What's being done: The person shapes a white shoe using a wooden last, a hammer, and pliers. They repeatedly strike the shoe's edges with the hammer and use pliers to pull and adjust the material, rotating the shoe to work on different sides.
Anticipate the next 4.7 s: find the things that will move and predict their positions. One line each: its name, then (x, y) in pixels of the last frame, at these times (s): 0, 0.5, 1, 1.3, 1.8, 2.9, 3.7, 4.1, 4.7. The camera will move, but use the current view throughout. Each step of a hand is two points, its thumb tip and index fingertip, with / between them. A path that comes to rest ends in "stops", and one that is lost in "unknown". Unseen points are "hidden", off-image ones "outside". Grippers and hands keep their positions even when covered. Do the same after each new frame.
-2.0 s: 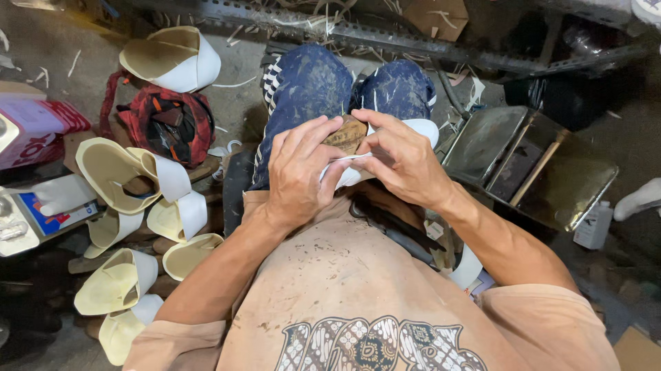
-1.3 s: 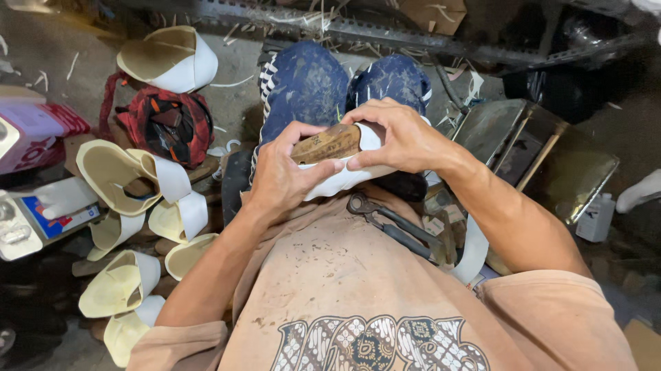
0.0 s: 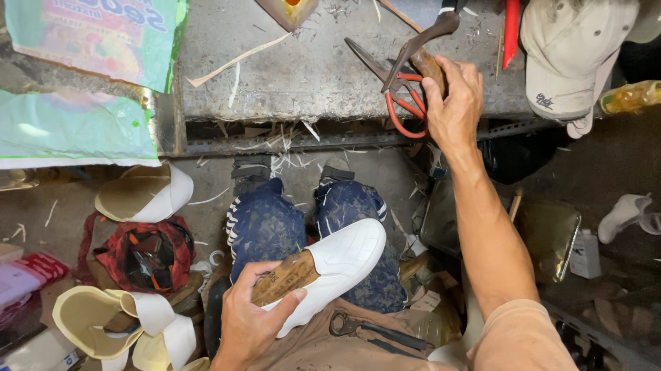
wooden-handled cobbler's hammer: (423, 57) (447, 54) (462, 77) hidden hidden hidden hidden hidden (391, 318)
right hand: (428, 80)/(438, 57) (449, 62)/(454, 46) (394, 41)/(395, 35) (400, 95)/(401, 98) (332, 291)/(337, 291) (327, 293)/(332, 291) unknown

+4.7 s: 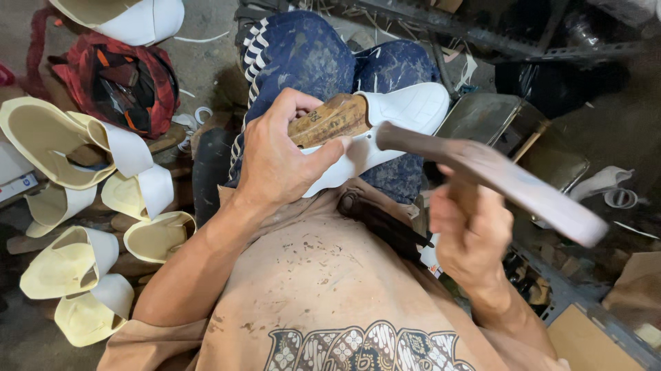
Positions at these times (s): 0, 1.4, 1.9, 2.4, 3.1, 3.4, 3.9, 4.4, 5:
white shoe on wooden last: (364, 132) (360, 131) (357, 133) (338, 135) (399, 221) (390, 226) (377, 104) (375, 117) (382, 100)
wooden-handled cobbler's hammer: (475, 180) (460, 184) (445, 171) (537, 164) outside outside outside hidden hidden
black-handled pincer pliers: (380, 224) (380, 224) (380, 224) (380, 224) (380, 234) (386, 240) (377, 181) (373, 180) (378, 153)
left hand: (344, 140)/(322, 115) (339, 139)/(318, 114) (331, 140)/(311, 108) (302, 180)/(268, 130) (395, 235)/(340, 197) (399, 256)/(418, 228) (334, 140)/(328, 101) (332, 147)/(342, 119) (336, 127)/(341, 91)
right hand: (442, 199)/(451, 155) (430, 197)/(427, 176) (423, 170)/(410, 154) outside (384, 223)/(396, 218) (388, 221)/(387, 214) (373, 204)/(369, 196) (372, 207)/(365, 185) (383, 183)/(378, 159)

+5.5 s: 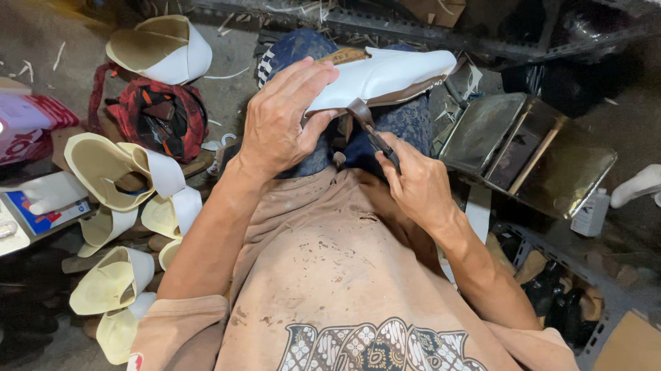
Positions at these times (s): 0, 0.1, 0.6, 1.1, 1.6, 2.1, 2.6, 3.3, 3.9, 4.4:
white shoe on wooden last: (374, 78) (374, 75) (381, 86) (384, 75) (376, 84) (389, 89) (388, 83) (392, 82) (393, 79) (401, 80)
black-handled pincer pliers: (376, 134) (375, 131) (372, 139) (390, 155) (386, 135) (397, 152) (397, 140) (396, 144) (420, 135) (426, 134)
left hand: (334, 108)/(335, 72) (335, 107)/(335, 74) (325, 136)/(340, 76) (352, 103)/(347, 65) (337, 111)/(345, 69) (351, 125)/(367, 86) (352, 113)/(368, 79) (373, 116)/(376, 66) (369, 111)/(386, 67) (369, 110)/(387, 65)
right hand: (383, 155)/(380, 136) (382, 153)/(379, 135) (389, 164)/(388, 138) (393, 169)/(383, 152) (385, 150)/(388, 128) (410, 170)/(408, 133) (408, 146)/(414, 133) (406, 153)/(417, 142) (429, 146)/(434, 128) (430, 127)/(440, 122)

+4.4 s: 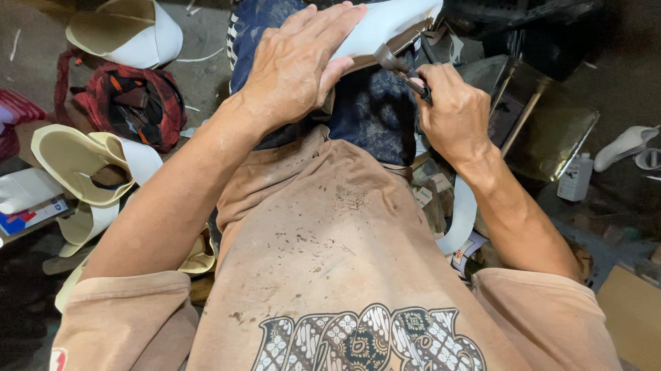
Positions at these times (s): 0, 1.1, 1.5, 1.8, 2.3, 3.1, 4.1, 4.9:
white shoe on wooden last: (377, 29) (368, 32) (365, 38) (361, 36) (369, 44) (366, 38) stops
black-handled pincer pliers: (405, 74) (389, 105) (399, 75) (404, 68) (398, 92) (405, 57) (390, 91) (400, 68)
left hand: (347, 67)/(361, 13) (346, 66)/(361, 12) (344, 64)/(362, 7) (346, 54)/(370, 4) (362, 71)/(366, 19) (355, 52)/(374, 8) (368, 66)/(371, 31) (367, 46)/(377, 15)
right hand: (411, 82)/(422, 76) (397, 126)/(396, 114) (415, 94)/(416, 83) (414, 82)/(421, 69) (399, 102)/(410, 107) (424, 77)/(426, 72) (399, 106)/(415, 109) (407, 84)/(414, 75)

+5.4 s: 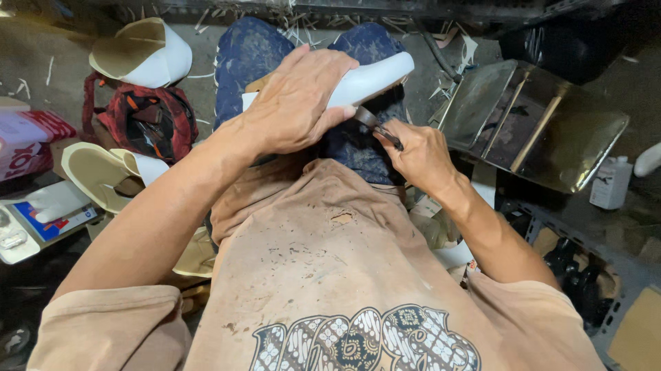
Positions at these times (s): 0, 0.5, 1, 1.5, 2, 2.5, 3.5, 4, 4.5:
white shoe on wooden last: (346, 85) (344, 76) (317, 77) (317, 80) (320, 85) (321, 81) (319, 89) (317, 85) (351, 120)
wooden-handled cobbler's hammer: hidden outside outside (415, 61) (412, 79) (370, 89) (325, 134) (399, 71) (485, 107)
black-handled pincer pliers: (378, 128) (368, 205) stops
left hand: (355, 109)/(358, 67) (352, 88)/(358, 56) (341, 71)/(348, 56) (346, 76)/(369, 47) (345, 89)/(369, 45) (341, 42)/(350, 43) (325, 50)/(341, 46) (326, 52)/(344, 51) (330, 164)/(321, 95)
right hand: (378, 133)/(393, 138) (411, 82)/(402, 76) outside (388, 66)/(393, 54) (382, 75)/(396, 64) (371, 88)/(373, 82) (320, 121)/(326, 109) (391, 79)/(396, 77) (468, 111)/(466, 100)

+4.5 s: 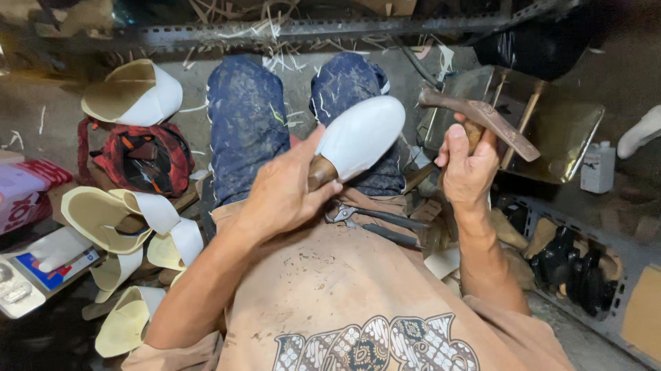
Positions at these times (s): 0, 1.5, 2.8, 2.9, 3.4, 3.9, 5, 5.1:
white shoe on wooden last: (351, 144) (336, 109) (332, 109) (333, 111) (335, 112) (332, 108) (316, 120) (313, 125)
wooden-handled cobbler's hammer: (475, 122) (401, 146) (400, 93) (411, 85) (405, 65) (403, 123) outside outside
left hand: (335, 188)/(320, 124) (325, 152)/(301, 99) (324, 150)/(300, 100) (323, 150)/(300, 101) (325, 151)/(301, 102) (321, 151)/(299, 102) (349, 197)/(348, 181) (340, 178)/(341, 166)
right hand: (459, 125)/(456, 114) (382, 152)/(388, 132) (382, 94)/(387, 83) (392, 88)/(394, 76) (376, 65)/(390, 75) (379, 131)/(397, 135) outside unknown

